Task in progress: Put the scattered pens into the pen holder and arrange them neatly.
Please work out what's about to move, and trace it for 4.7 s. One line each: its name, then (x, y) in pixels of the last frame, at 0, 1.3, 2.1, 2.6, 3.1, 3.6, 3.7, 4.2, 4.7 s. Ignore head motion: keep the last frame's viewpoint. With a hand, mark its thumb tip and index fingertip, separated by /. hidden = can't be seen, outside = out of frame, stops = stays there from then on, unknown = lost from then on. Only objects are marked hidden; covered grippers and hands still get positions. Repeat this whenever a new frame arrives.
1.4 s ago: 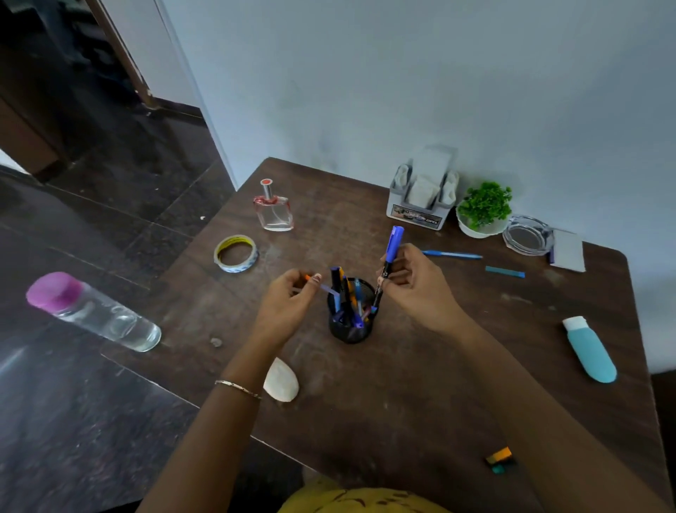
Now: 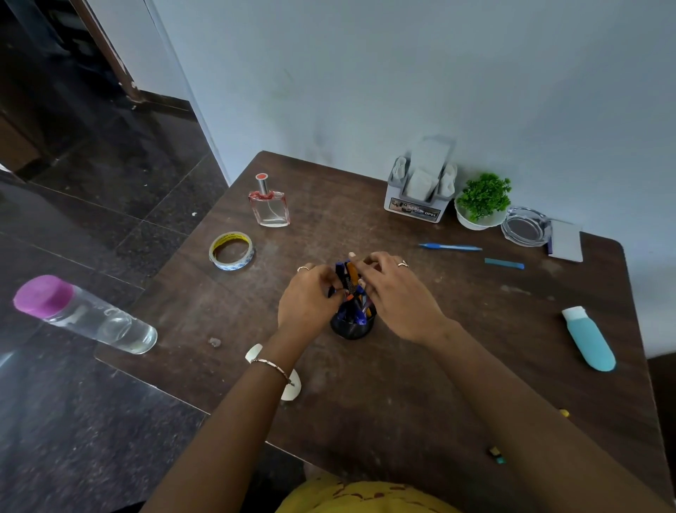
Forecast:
light blue ballpoint pen: (450, 246) (454, 247) (472, 243) (452, 251) (322, 257) (338, 294) (340, 293) (339, 285) (339, 285)
short teal pen: (504, 263) (523, 258) (511, 262) (490, 257) (387, 279) (371, 294) hidden hidden hidden
left hand: (343, 292)/(339, 286) (440, 250)/(432, 240) (461, 250)/(456, 245) (440, 226)/(450, 223) (308, 233)/(310, 226) (345, 272)/(345, 263) (345, 271)/(345, 261) (342, 292)/(336, 275) (423, 291)/(427, 278)
right hand: (365, 284)/(353, 253) (530, 273)/(528, 252) (521, 274)/(522, 272) (507, 255)/(502, 247) (405, 265)/(395, 254) (382, 293)/(380, 287) (382, 295)/(381, 289) (381, 307)/(377, 299) (435, 323)/(430, 312)

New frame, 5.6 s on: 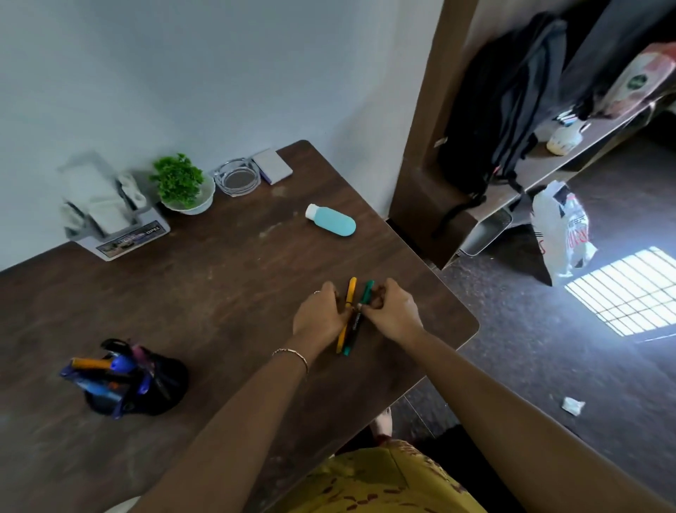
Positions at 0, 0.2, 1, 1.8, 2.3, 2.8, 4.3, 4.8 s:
orange marker: (346, 314) (341, 304) (221, 285) (45, 402) (94, 393) (113, 385) (297, 114) (287, 115)
black marker with green cap: (358, 317) (359, 315) (262, 277) (75, 358) (109, 360) (136, 350) (324, 104) (311, 107)
black mesh pen holder: (142, 384) (142, 384) (142, 384) (142, 384) (142, 384) (142, 384) (310, 140) (302, 138)
left hand: (351, 306)/(337, 297) (350, 310)/(335, 296) (215, 280)/(178, 246) (52, 397)/outside (75, 410)/(67, 386) (94, 433)/(59, 412) (291, 176)/(282, 168) (281, 202)/(279, 198)
right hand: (361, 307)/(376, 294) (357, 305)/(376, 284) (261, 271)/(254, 229) (102, 355)/(42, 329) (131, 366)/(90, 343) (172, 381)/(136, 324) (301, 143)/(312, 118) (291, 137)/(302, 118)

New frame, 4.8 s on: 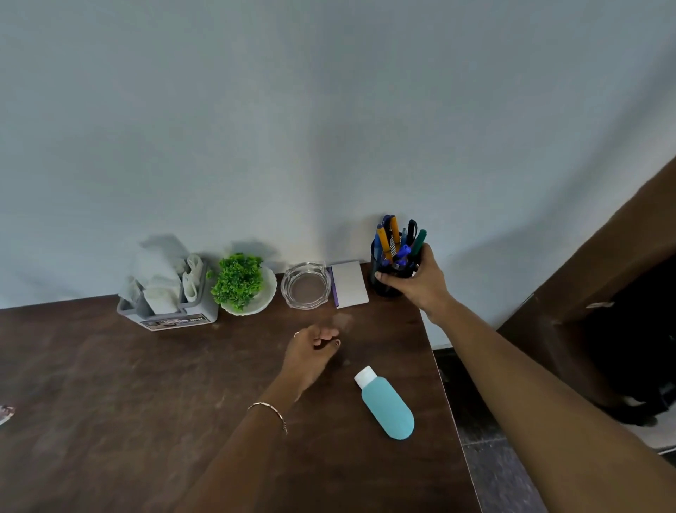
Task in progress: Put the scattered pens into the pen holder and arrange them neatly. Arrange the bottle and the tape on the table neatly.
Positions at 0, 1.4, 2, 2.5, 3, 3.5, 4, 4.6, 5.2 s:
cream squeeze bottle: outside outside outside outside outside outside (208, 443) (228, 426) (12, 430)
turquoise squeeze bottle: (386, 404) (386, 404) (386, 404) (386, 404) (386, 404) (386, 404) (377, 399) (378, 390) (154, 356)
left hand: (336, 342)/(337, 335) (271, 410)/(268, 406) outside outside outside outside (209, 464)/(206, 449) (234, 442)/(227, 433) (30, 441)/(4, 421)
right hand: (376, 276)/(402, 250) (326, 370)/(331, 340) outside outside outside outside (364, 439)/(379, 408) (360, 416)/(388, 402) (130, 380)/(154, 341)

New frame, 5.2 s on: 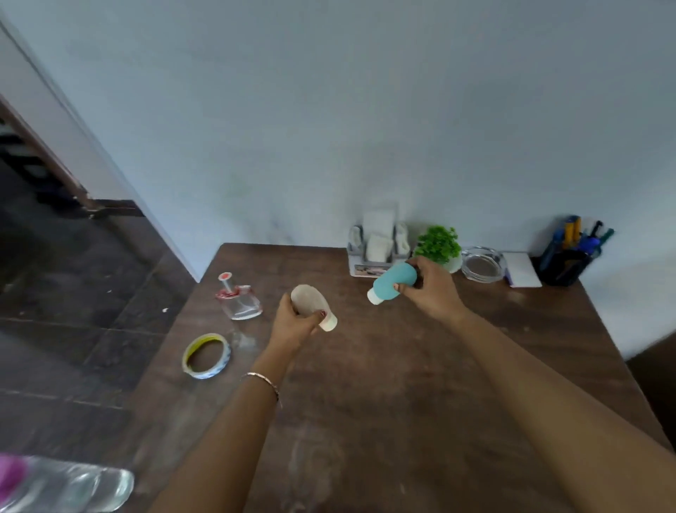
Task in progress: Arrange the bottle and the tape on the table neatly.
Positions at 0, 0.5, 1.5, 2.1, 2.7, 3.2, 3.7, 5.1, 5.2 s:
cream squeeze bottle: (313, 305) (287, 247) (312, 245) stops
turquoise squeeze bottle: (393, 281) (325, 234) (331, 242) (331, 243) stops
glass perfume bottle with red trim: (239, 301) (239, 301) (239, 301) (239, 301) (239, 301) (239, 301) (243, 301) (281, 244) (281, 244)
left hand: (324, 314)/(306, 298) (287, 248)/(280, 238) (310, 246)/(307, 234) (304, 246)/(300, 232) (305, 249)/(293, 231) (266, 248)/(266, 228) (236, 296)/(226, 282) (275, 238)/(275, 227) (275, 238)/(275, 228)
right hand: (394, 288)/(406, 267) (336, 231)/(337, 219) (338, 236)/(337, 224) (335, 236)/(336, 230) (332, 236)/(334, 223) (295, 257)/(296, 230) (248, 293)/(249, 272) (316, 277)/(313, 272) (315, 278)/(311, 273)

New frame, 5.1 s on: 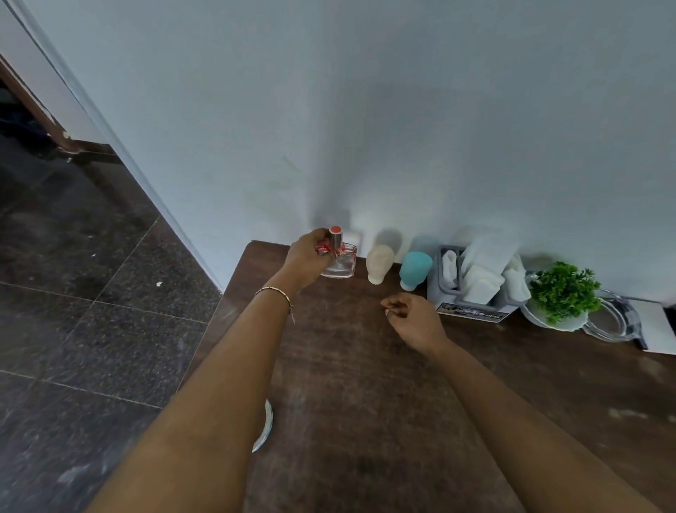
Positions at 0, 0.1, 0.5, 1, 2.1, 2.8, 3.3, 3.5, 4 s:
tape roll with yellow core: (261, 425) (261, 425) (261, 425) (237, 436) (282, 277) (295, 269) stops
left hand: (338, 255)/(335, 237) (337, 256)/(335, 238) (332, 268)/(311, 238) (228, 403)/(216, 381) (274, 281)/(261, 276) (304, 267)/(284, 244) (336, 262)/(334, 238) (339, 266)/(340, 240) (339, 269)/(339, 235)
right hand: (389, 313)/(382, 305) (387, 314)/(380, 305) (385, 322)/(378, 315) (315, 380)/(308, 381) (343, 324)/(334, 308) (363, 298)/(364, 288) (378, 265)/(380, 247) (384, 259)/(381, 249) (387, 258)/(388, 244)

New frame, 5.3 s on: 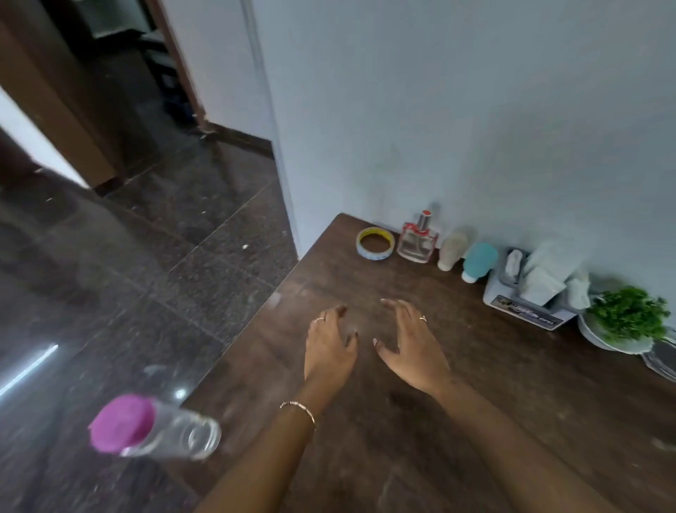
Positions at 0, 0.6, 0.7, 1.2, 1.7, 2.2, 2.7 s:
clear water bottle with pink lid: (158, 429) (158, 429) (164, 434) (234, 322) (327, 213) (345, 193) (346, 194)
left hand: (355, 332)/(345, 308) (198, 477)/(148, 473) (202, 456)/(145, 438) (261, 324)/(239, 311) (346, 217)/(328, 208) (361, 191)/(343, 189) (351, 209)/(325, 189)
right hand: (373, 339)/(383, 298) (216, 471)/(211, 408) (207, 457)/(194, 398) (282, 344)/(271, 309) (380, 291)/(382, 272) (397, 289)/(396, 272) (414, 297)/(414, 280)

